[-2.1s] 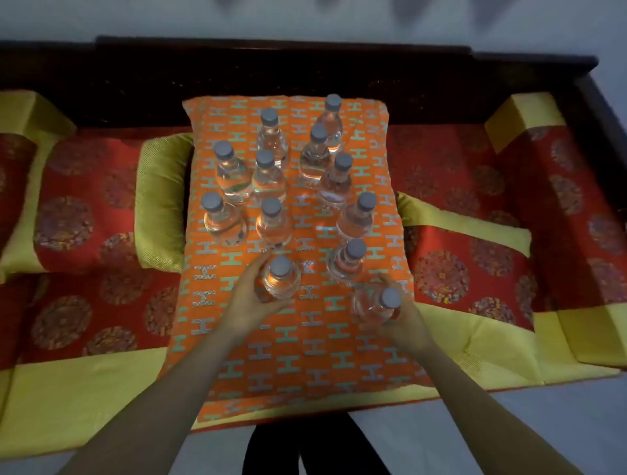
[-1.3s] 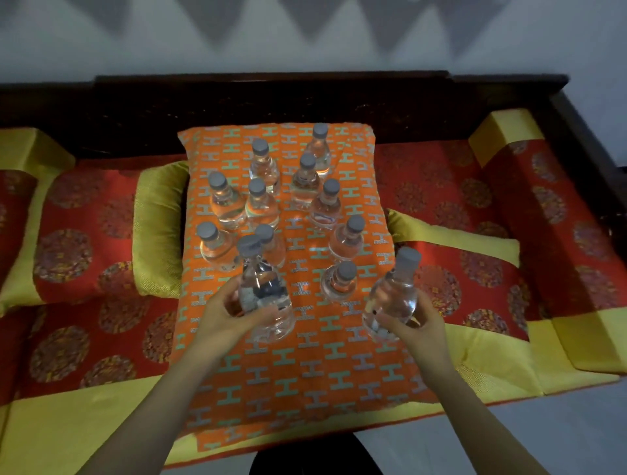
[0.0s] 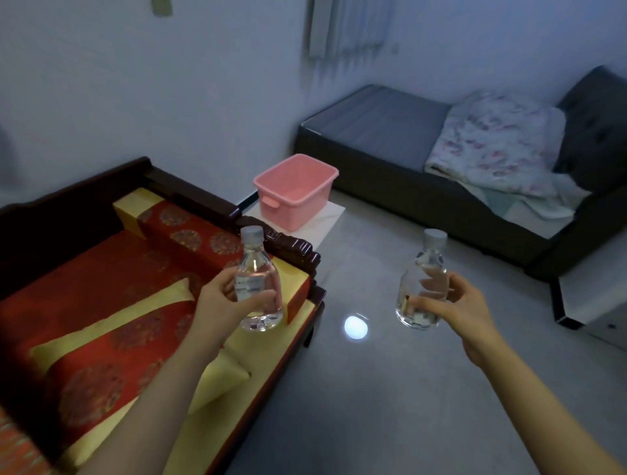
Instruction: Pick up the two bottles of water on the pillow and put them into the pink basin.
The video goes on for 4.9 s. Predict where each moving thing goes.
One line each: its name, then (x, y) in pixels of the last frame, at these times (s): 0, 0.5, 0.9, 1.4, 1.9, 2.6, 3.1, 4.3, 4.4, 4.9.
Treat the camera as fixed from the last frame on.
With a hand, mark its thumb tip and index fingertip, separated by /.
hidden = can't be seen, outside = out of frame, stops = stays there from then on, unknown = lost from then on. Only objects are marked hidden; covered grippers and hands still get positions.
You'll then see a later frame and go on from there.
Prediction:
clear water bottle with gray cap: (258, 282) (329, 192) (340, 155) (338, 139) (306, 139) (291, 169) (292, 174) (297, 161) (297, 161) hidden
clear water bottle with gray cap: (423, 283) (435, 199) (421, 155) (386, 128) (335, 132) (301, 177) (301, 175) (305, 152) (305, 152) hidden
left hand: (271, 301)/(260, 276) (334, 206)/(319, 197) (342, 171)/(329, 161) (342, 153)/(325, 147) (311, 152)/(297, 145) (299, 179)/(287, 173) (298, 181)/(286, 179) (285, 167)/(277, 158) (276, 155)/(267, 151) (285, 112)/(270, 91)
right hand: (410, 304)/(423, 279) (426, 214)/(435, 200) (416, 168)/(421, 157) (384, 139)/(382, 129) (337, 141)/(334, 136) (299, 181)/(302, 177) (298, 178)/(300, 176) (311, 142)/(307, 141) (307, 139)/(302, 134) (279, 95)/(261, 83)

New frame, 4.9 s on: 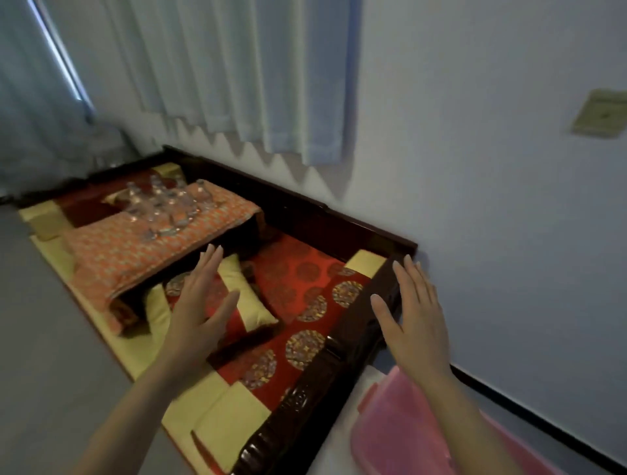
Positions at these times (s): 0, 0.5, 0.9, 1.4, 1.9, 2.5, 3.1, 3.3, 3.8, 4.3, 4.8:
clear water bottle with gray cap: hidden hidden hidden (131, 199) (131, 199) (131, 199) (132, 198) (127, 197) (116, 183) (108, 192) (72, 233)
clear water bottle with gray cap: hidden (138, 227) (138, 227) (138, 227) (138, 227) (138, 227) (137, 228) (135, 228) (124, 214) (72, 241) outside
left hand: (239, 290)/(222, 243) outside outside outside outside (99, 198)/(108, 189) (123, 200)/(134, 192) (118, 198)/(129, 191) (104, 183)/(117, 177) (94, 193)/(103, 187) (46, 239)/(72, 227)
right hand: (375, 294)/(397, 258) (142, 311)/(167, 267) (75, 288)/(97, 256) (71, 243)/(78, 226) (73, 220)/(92, 210) (112, 222)/(117, 210) (121, 220)/(134, 216) (120, 219)/(133, 216) (111, 206)/(120, 199) (59, 226)/(66, 224) outside

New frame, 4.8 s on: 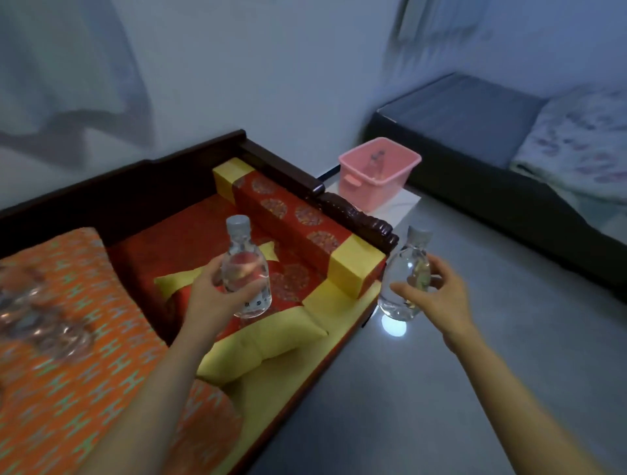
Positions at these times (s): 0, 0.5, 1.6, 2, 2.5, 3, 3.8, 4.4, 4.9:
clear water bottle with gray cap: (246, 271) (359, 209) (427, 133) (404, 128) (386, 139) (369, 164) (364, 170) (370, 159) (370, 157)
clear water bottle with gray cap: (406, 277) (474, 220) (494, 122) (455, 110) (415, 130) (393, 161) (386, 168) (388, 162) (393, 159)
left hand: (263, 286)/(247, 258) (371, 222)/(361, 203) (435, 141)/(422, 131) (417, 131)/(396, 128) (395, 141)/(380, 137) (379, 167)/(363, 163) (371, 174)/(360, 168) (372, 163)/(369, 156) (371, 161)/(370, 157)
right hand: (390, 289)/(411, 260) (461, 225)/(485, 205) (489, 127)/(494, 115) (453, 115)/(452, 105) (413, 137)/(414, 128) (388, 163)/(392, 159) (386, 172)/(381, 164) (389, 161)/(387, 163) (395, 159)/(391, 160)

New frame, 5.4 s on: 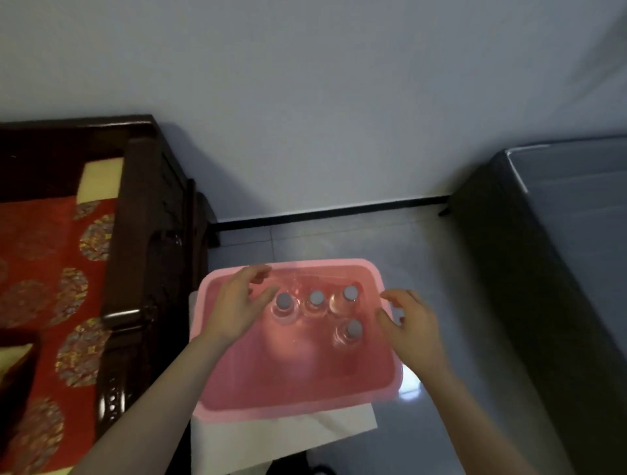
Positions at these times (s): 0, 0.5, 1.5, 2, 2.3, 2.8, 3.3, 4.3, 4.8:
right hand: (378, 311)/(380, 298) (71, 413)/(86, 312) unknown

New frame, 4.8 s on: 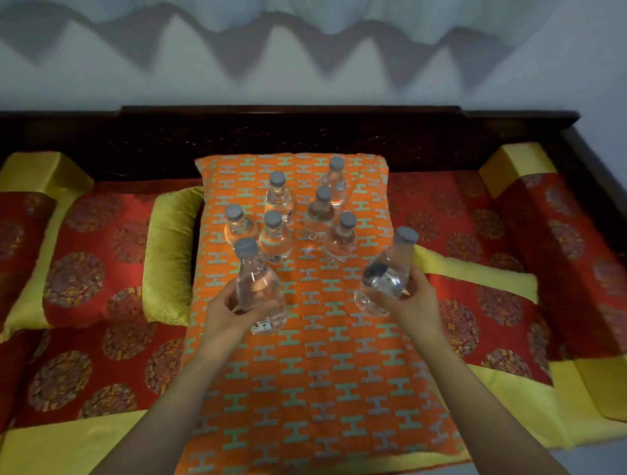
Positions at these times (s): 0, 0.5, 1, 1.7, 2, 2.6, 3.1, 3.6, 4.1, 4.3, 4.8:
clear water bottle with gray cap: (259, 288) (359, 298) outside outside outside outside outside outside outside outside outside
clear water bottle with gray cap: (387, 274) (563, 359) outside outside outside outside outside outside outside outside outside
left hand: (276, 308)/(263, 286) (369, 321)/(363, 305) outside outside outside outside outside outside outside outside outside
right hand: (366, 295)/(385, 265) (530, 377)/(567, 347) outside outside outside outside outside outside outside outside outside

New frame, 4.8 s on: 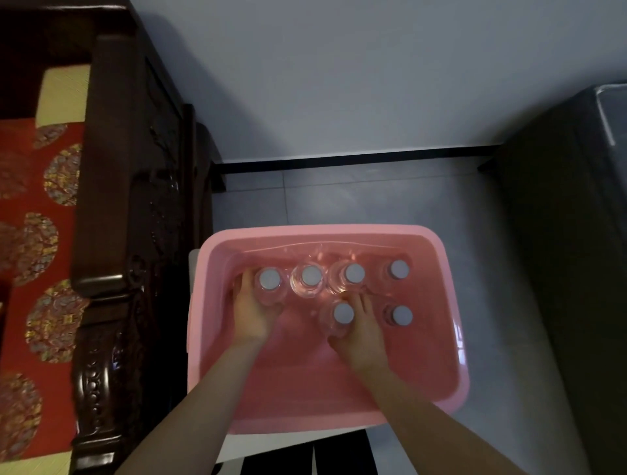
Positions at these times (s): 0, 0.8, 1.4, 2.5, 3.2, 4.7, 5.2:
clear water bottle with gray cap: (338, 316) (347, 316) (352, 317) hidden hidden hidden hidden
left hand: (287, 301)/(266, 273) (278, 284)/(277, 270) (275, 297)/(273, 265) unknown
right hand: (334, 338)/(338, 300) (356, 327)/(346, 310) (358, 331)/(347, 292) unknown

